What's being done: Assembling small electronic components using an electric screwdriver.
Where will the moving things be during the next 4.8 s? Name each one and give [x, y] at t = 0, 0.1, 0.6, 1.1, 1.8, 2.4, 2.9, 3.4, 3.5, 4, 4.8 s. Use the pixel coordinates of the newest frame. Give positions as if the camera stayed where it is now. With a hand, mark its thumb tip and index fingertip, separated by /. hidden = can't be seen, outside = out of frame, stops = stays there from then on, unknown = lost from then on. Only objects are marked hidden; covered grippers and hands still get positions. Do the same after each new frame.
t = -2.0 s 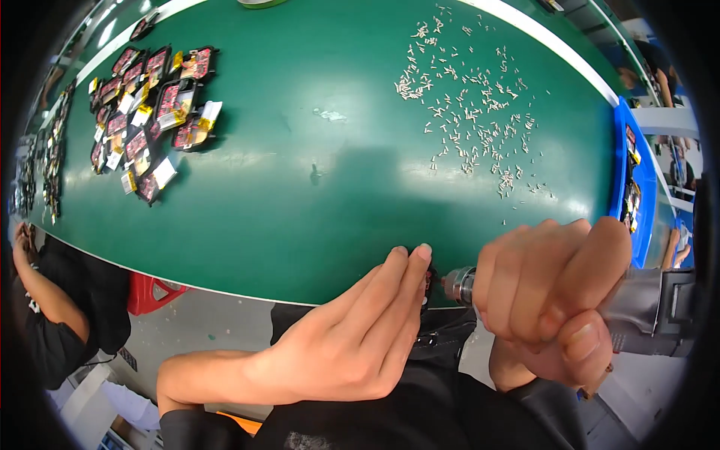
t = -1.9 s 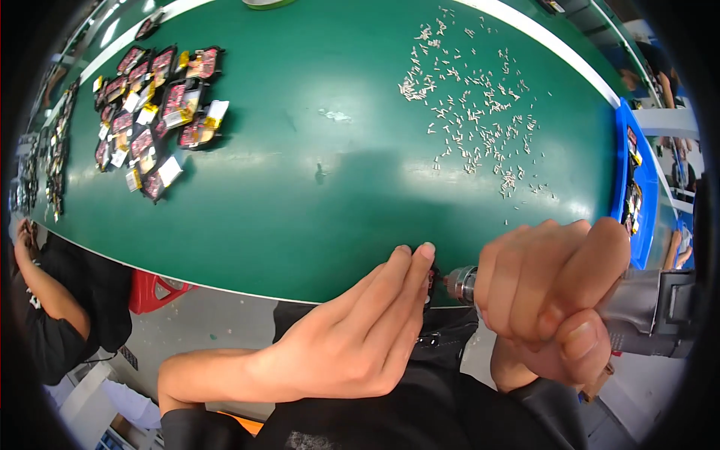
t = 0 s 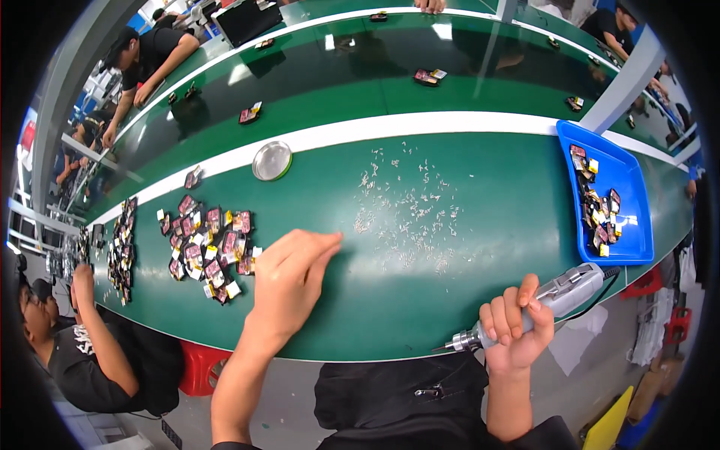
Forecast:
grey electric screwdriver: [538, 306] [539, 310] [499, 350] [505, 353] [502, 310] [501, 303] [484, 336] [452, 359] [454, 358] [485, 323] [432, 318]
small black electronic component with red board: [250, 112] [250, 112] [250, 112] [250, 112] [250, 112] [220, 118] [382, 327] [399, 332] [399, 334] [401, 338] [406, 333]
left hand: [332, 248]/[334, 238] [348, 286]/[348, 279] [378, 356]/[391, 362] [391, 361]/[396, 366] [251, 188]/[251, 198] [217, 128]/[219, 119] [360, 334]/[374, 310] [377, 353]/[378, 331] [376, 357]/[379, 333] [373, 357]/[379, 336] [372, 361]/[379, 330]
right hand: [533, 301]/[525, 303] [538, 300]/[531, 302] [548, 330]/[541, 325] [548, 342]/[541, 339] [513, 292]/[506, 297] [468, 309]/[458, 314] [459, 341]/[449, 343] [423, 361]/[419, 361] [422, 362]/[420, 361] [506, 327]/[493, 329] [388, 343]/[421, 331]

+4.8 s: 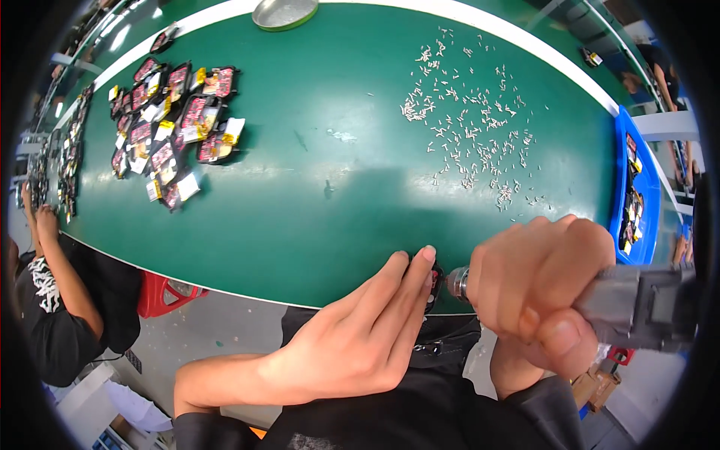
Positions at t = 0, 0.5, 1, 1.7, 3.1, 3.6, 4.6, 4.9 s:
grey electric screwdriver: [591, 301] [608, 302] [577, 291] [582, 296] [587, 326] [584, 307] [586, 309] [588, 314]
small black electronic component with red board: [433, 282] [200, 140] hidden hidden hidden hidden hidden hidden
left hand: [391, 318]/[408, 276] [196, 188]/[181, 123] [354, 130]/[371, 97] [380, 286]/[383, 284] [439, 327]/[429, 335] [453, 321]/[448, 325] [448, 326]/[455, 326] [450, 328]/[449, 329]
right hand: [529, 338]/[540, 310] [617, 300]/[603, 297] [580, 276]/[567, 280] [587, 276]/[578, 280] [627, 323]/[620, 315] [621, 287]/[613, 285] [622, 287]/[623, 287] [625, 295]/[616, 294]

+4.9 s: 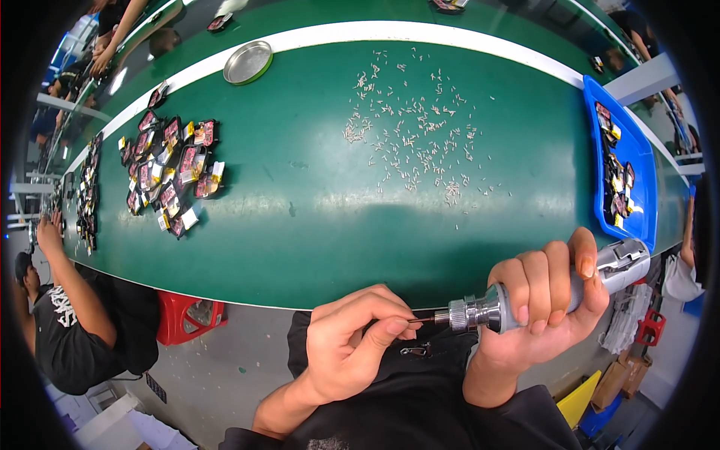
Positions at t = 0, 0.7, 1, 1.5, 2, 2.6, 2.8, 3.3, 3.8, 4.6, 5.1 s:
grey electric screwdriver: [554, 292] [550, 271] [523, 256] [551, 237] [530, 262] [455, 325] [450, 326] [462, 325] [526, 273] [504, 257] [491, 268]
small black electronic component with red board: [219, 21] [219, 21] [219, 21] [249, 107] [321, 261] [340, 266] [344, 268] [365, 272] [360, 269] [363, 269] [354, 286]
left hand: [407, 318]/[408, 319] [295, 264]/[306, 234] [187, 65]/[180, 55] [192, 54]/[195, 39] [337, 263]/[347, 225] [349, 279]/[357, 249] [355, 290]/[360, 263] [372, 313]/[374, 282] [365, 310]/[372, 289] [370, 310]/[373, 291] [371, 320]/[379, 284]
right hand: [598, 265]/[585, 265] [578, 247]/[567, 249] [529, 236]/[518, 241] [512, 253]/[503, 253] [514, 248]/[503, 250] [424, 325]/[415, 326] [413, 330]/[406, 324] [429, 341]/[420, 332] [585, 273]/[544, 270] [503, 276]/[505, 280] [450, 301]/[475, 283]

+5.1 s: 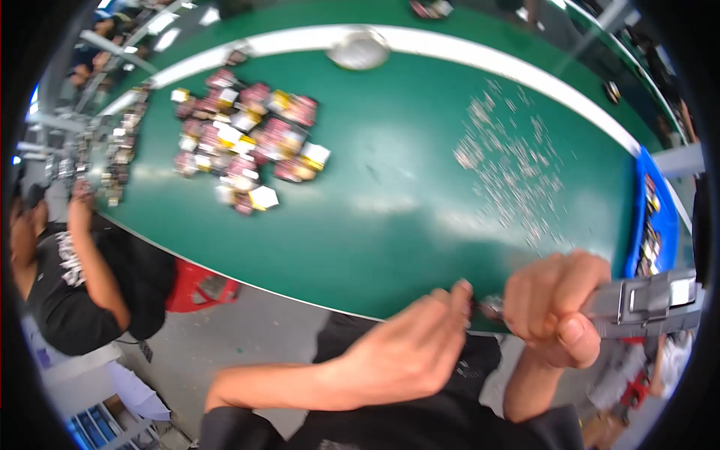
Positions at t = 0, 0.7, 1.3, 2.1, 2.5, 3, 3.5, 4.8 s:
grey electric screwdriver: [585, 308] [586, 302] [587, 297] [587, 298] [591, 294] [578, 290] [620, 323] [612, 320]
left hand: [437, 337]/[455, 305] [318, 120]/[319, 80] [450, 141]/[460, 129] [433, 120]/[437, 106] [431, 142]/[435, 134] [415, 150]/[413, 142] [478, 318]/[476, 311] [508, 316]/[511, 315]
right hand: [560, 329]/[566, 318] [583, 297]/[577, 294] [580, 301]/[574, 299] [581, 295]/[574, 296] [580, 292]/[574, 291] [565, 287]/[557, 288] [625, 314]/[621, 307] [629, 304]/[623, 304]

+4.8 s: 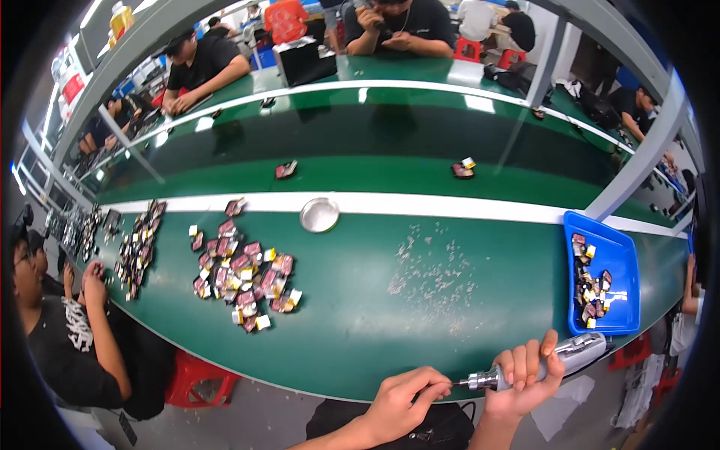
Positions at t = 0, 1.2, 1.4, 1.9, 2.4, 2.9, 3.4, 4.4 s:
grey electric screwdriver: [540, 366] [524, 354] [521, 358] [503, 378] [448, 401] [450, 399] [490, 363] [461, 365]
small black electronic component with red board: [286, 169] [288, 176] [288, 177] [393, 365] [400, 374] [405, 374] [402, 382] [408, 376]
left hand: [443, 386]/[447, 384] [268, 175]/[262, 166] [286, 185]/[289, 164] [376, 374]/[393, 350] [384, 393]/[398, 371] [383, 388]/[395, 365] [376, 393]/[389, 376] [380, 398]/[395, 375]
right hand: [555, 348]/[548, 351] [515, 355]/[507, 357] [512, 356]/[503, 359] [494, 377]/[485, 379] [418, 401]/[416, 405] [426, 394]/[423, 393] [508, 359]/[495, 366] [425, 374]/[436, 372]

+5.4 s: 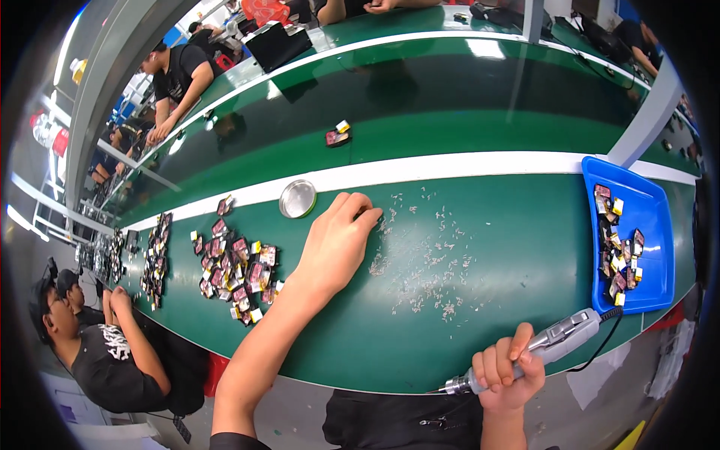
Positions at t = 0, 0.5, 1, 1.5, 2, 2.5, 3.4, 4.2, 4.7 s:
grey electric screwdriver: [529, 354] [528, 353] [534, 370] [499, 397] [510, 389] [513, 395] [544, 353] [510, 364] [515, 376]
small black electronic component with red board: [338, 135] [338, 135] [338, 135] [338, 135] [338, 135] [338, 135] [338, 135] [274, 157] [389, 360]
left hand: [367, 228]/[376, 212] [370, 229]/[370, 224] [391, 375]/[390, 373] [395, 381]/[404, 384] [397, 385]/[407, 389] [407, 384]/[406, 387] [386, 309]/[387, 274] [269, 169]/[276, 150] [373, 363]/[391, 342]
right hand: [526, 351]/[516, 354] [520, 355]/[510, 355] [517, 363]/[506, 365] [532, 393]/[529, 389] [554, 378]/[540, 376] [532, 387]/[523, 385] [559, 332]/[551, 335] [506, 360]/[495, 362] [499, 371]/[496, 372]

